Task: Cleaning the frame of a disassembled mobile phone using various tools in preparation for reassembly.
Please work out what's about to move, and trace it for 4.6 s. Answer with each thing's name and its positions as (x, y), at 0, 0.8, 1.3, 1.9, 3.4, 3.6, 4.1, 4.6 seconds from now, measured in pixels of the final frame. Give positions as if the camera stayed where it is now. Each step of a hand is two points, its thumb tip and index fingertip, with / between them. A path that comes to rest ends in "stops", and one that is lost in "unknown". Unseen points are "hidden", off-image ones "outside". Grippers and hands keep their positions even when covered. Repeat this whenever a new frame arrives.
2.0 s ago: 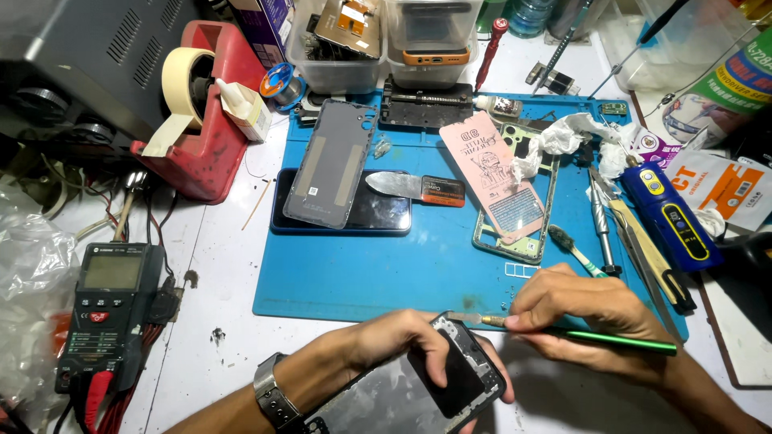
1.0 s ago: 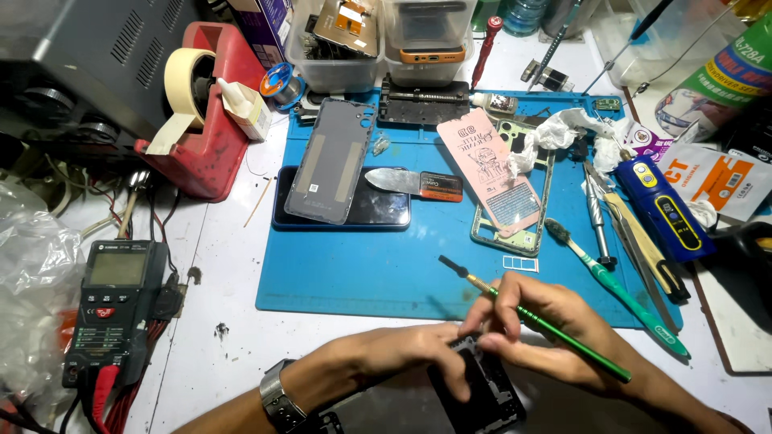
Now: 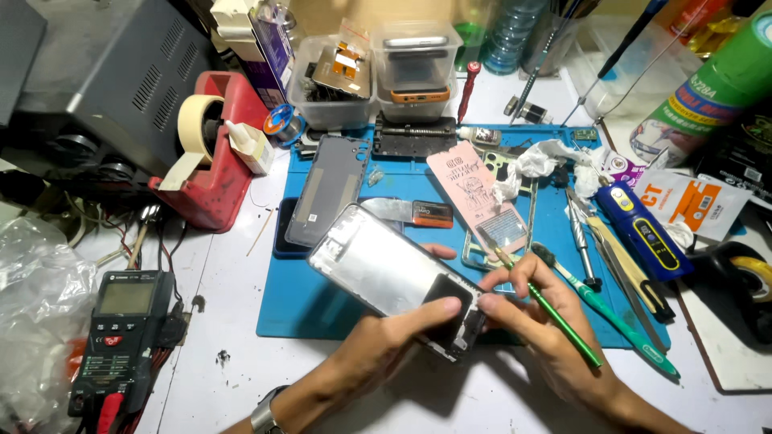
black and silver phone frame: (398, 280) (376, 285) (376, 290) (375, 290) (383, 282) stops
green-handled precision knife: (543, 301) (520, 346) (503, 343) (508, 351) (560, 337) (547, 348) (536, 355) (530, 360)
left hand: (455, 301)/(452, 253) (429, 291)/(454, 309) (434, 289)/(448, 267) (431, 295)/(451, 284) (431, 300)/(457, 295) (431, 298)/(458, 302) (428, 301)/(461, 308) (432, 304)/(462, 307)
right hand: (487, 301)/(521, 298) (481, 320)/(481, 306) (474, 320)/(478, 309) (477, 324)/(480, 312) (515, 311)/(507, 289) (492, 316)/(496, 312) (483, 324)/(489, 321) (478, 326)/(483, 322)

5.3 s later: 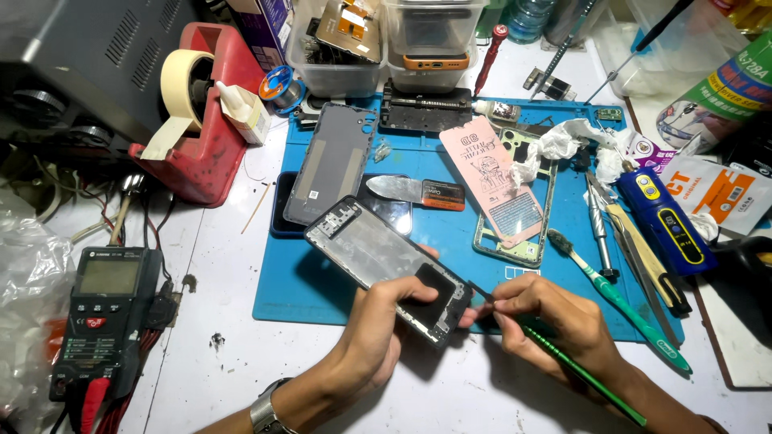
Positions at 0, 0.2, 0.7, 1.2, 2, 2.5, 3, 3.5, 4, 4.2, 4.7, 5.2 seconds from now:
green-handled precision knife: (555, 351) (556, 353) (553, 352) (548, 354) (553, 360) (543, 356) (542, 357) (546, 359) (545, 361) (542, 362) (564, 354) (558, 354)
left hand: (434, 289)/(460, 294) (433, 292)/(457, 293) (434, 296)/(438, 262) (436, 296)/(442, 262) (439, 303)/(445, 270) (438, 305)/(448, 271) (444, 306)/(460, 297) (442, 305)/(453, 298) (442, 304)/(453, 303) (439, 303)/(453, 288) (433, 295)/(442, 287) (432, 295)/(447, 295)
right hand: (498, 319)/(509, 315) (499, 319)/(510, 315) (496, 321)/(509, 318) (493, 324)/(504, 319) (495, 325)/(505, 322) (486, 326)/(500, 322) (486, 324)/(496, 323) (485, 332)/(498, 321) (488, 334)/(499, 330) (489, 330)/(497, 325) (502, 317)/(496, 307) (497, 323)/(511, 317)

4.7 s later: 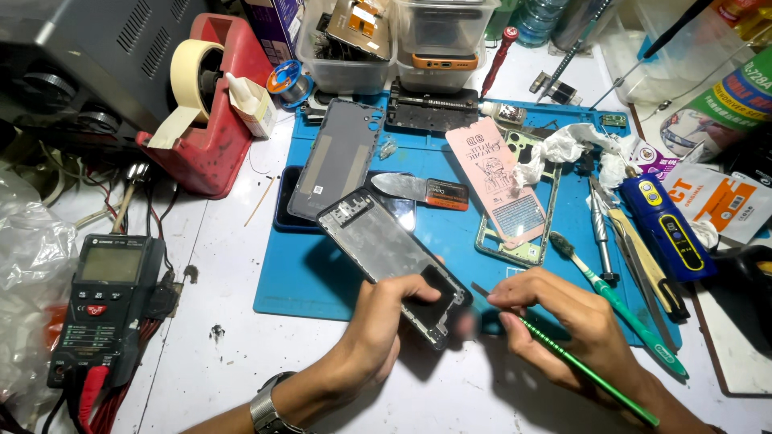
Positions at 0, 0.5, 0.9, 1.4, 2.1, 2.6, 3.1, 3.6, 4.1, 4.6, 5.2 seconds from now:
green-handled precision knife: (564, 354) (558, 355) (551, 355) (539, 349) (548, 350) (547, 366) (549, 365) (529, 355) (541, 364) (535, 357) (534, 360)
left hand: (435, 293)/(443, 286) (434, 293)/(449, 293) (436, 292)/(452, 296) (439, 296)/(443, 299) (436, 295)/(446, 297) (437, 297)/(445, 300) (436, 296)/(444, 302) (439, 297)/(448, 300) (436, 288)/(458, 291) stops
right hand: (503, 317)/(498, 307) (498, 322)/(512, 317) (496, 328)/(507, 320) (489, 325)/(497, 319) (500, 327)/(508, 326) (495, 334)/(501, 334) (507, 324)/(514, 342) (489, 322)/(490, 323) (485, 337)/(498, 325) (502, 321)/(505, 322) (488, 328)/(496, 326)

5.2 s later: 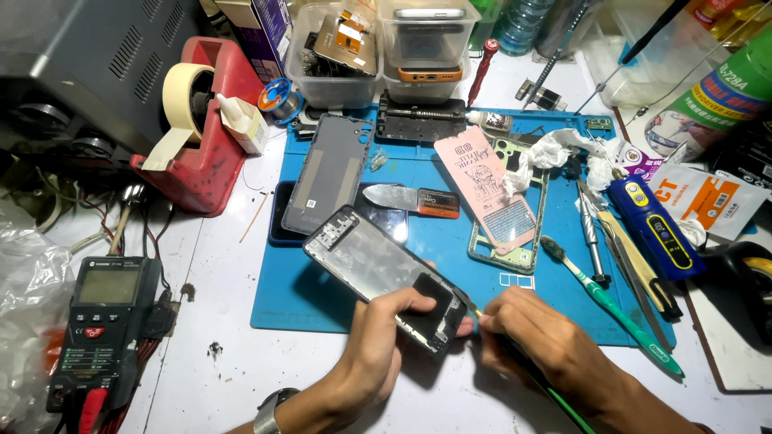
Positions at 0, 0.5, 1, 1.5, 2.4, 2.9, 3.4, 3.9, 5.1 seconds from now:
black and silver phone frame: (386, 278) (391, 280) (393, 282) (394, 289) (423, 319) (440, 335) (442, 333) (419, 294) (411, 283)
green-handled precision knife: (528, 365) (520, 359) (522, 363) (516, 366) (507, 352) (509, 346) (515, 354) (607, 278) (609, 223)
green and white toothbrush: (610, 306) (610, 306) (610, 306) (610, 306) (610, 306) (610, 306) (610, 306) (610, 306) (615, 287)
left hand: (432, 300)/(448, 302) (438, 306)/(455, 305) (435, 307)/(457, 312) (441, 312)/(446, 315) (468, 360)/(476, 359) (486, 381)/(499, 376) (484, 381)/(484, 380) (451, 341)/(473, 295) (374, 227)/(448, 258)
right hand: (482, 335)/(490, 333) (476, 334)/(476, 324) (476, 337)/(481, 330) (470, 330)/(485, 329) (467, 325)/(466, 308) (469, 314)/(471, 306) (475, 321)/(486, 319) (563, 258)/(567, 245) (598, 287)/(622, 280)

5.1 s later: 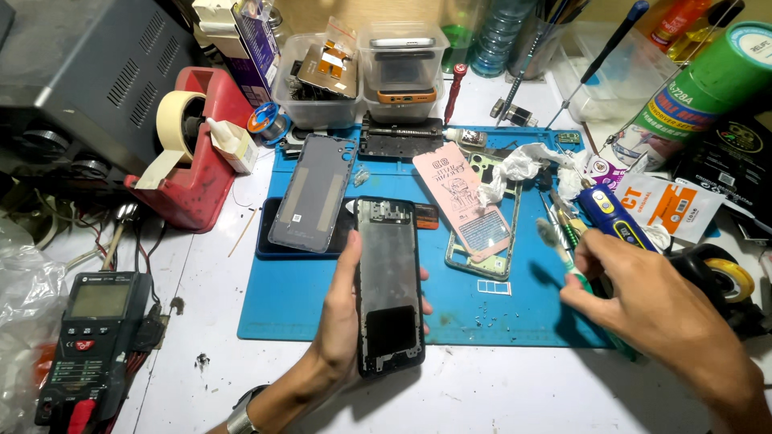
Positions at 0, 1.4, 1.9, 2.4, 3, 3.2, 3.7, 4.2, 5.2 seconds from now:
black and silver phone frame: (390, 287) (406, 308) (412, 322) (415, 331) (414, 329) (413, 330) (408, 342) (410, 352) (410, 354)
green-handled precision knife: (574, 231) (574, 231) (574, 231) (574, 231) (574, 231) (574, 231) (572, 233) (588, 236) (486, 343)
green and white toothbrush: (585, 287) (541, 294) (578, 242) (552, 264) (576, 298) (560, 289) stops
left hand: (353, 234)/(425, 263) (382, 247)/(450, 278) (391, 250)/(461, 288) (401, 261)/(467, 296) (401, 263)/(466, 291) (402, 264)/(466, 296) (390, 256)/(451, 302) (394, 263)/(430, 274) (436, 310)/(432, 300)
right hand: (572, 289)/(593, 281) (523, 302)/(486, 286) (556, 252)/(550, 223) (532, 272)/(508, 241) (552, 286)/(556, 263) (572, 254)/(590, 258) (580, 259)/(581, 241) (592, 253)/(589, 241) (471, 355)/(466, 331)

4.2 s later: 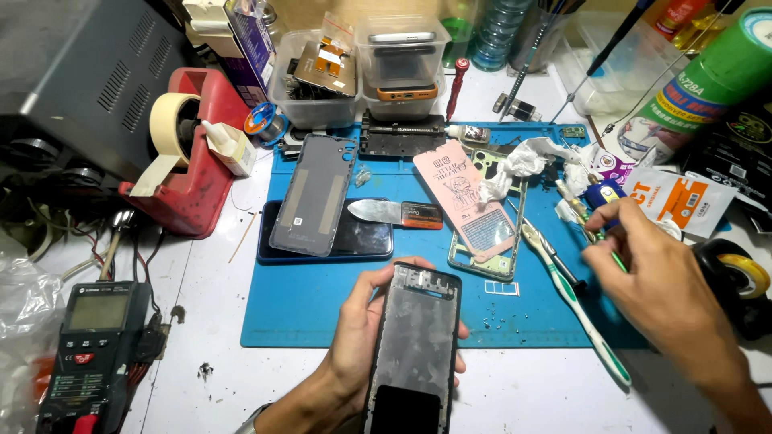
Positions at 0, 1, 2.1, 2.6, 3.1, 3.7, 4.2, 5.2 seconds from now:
green-handled precision knife: (596, 234) (492, 348) (507, 343) (508, 345) (510, 348) (507, 351) (509, 354) (525, 342)
left hand: (397, 265)/(434, 276) (441, 313)/(436, 301) (442, 317)/(459, 292) (446, 326)/(465, 304) (445, 326)/(466, 306) (445, 327)/(464, 304) stops
right hand: (599, 249)/(596, 237) (478, 359)/(473, 334) (486, 337)/(484, 327) (480, 345)/(467, 326) (485, 347)/(474, 330) (483, 343)/(471, 326) (478, 342)/(475, 332) (482, 329)/(488, 321)

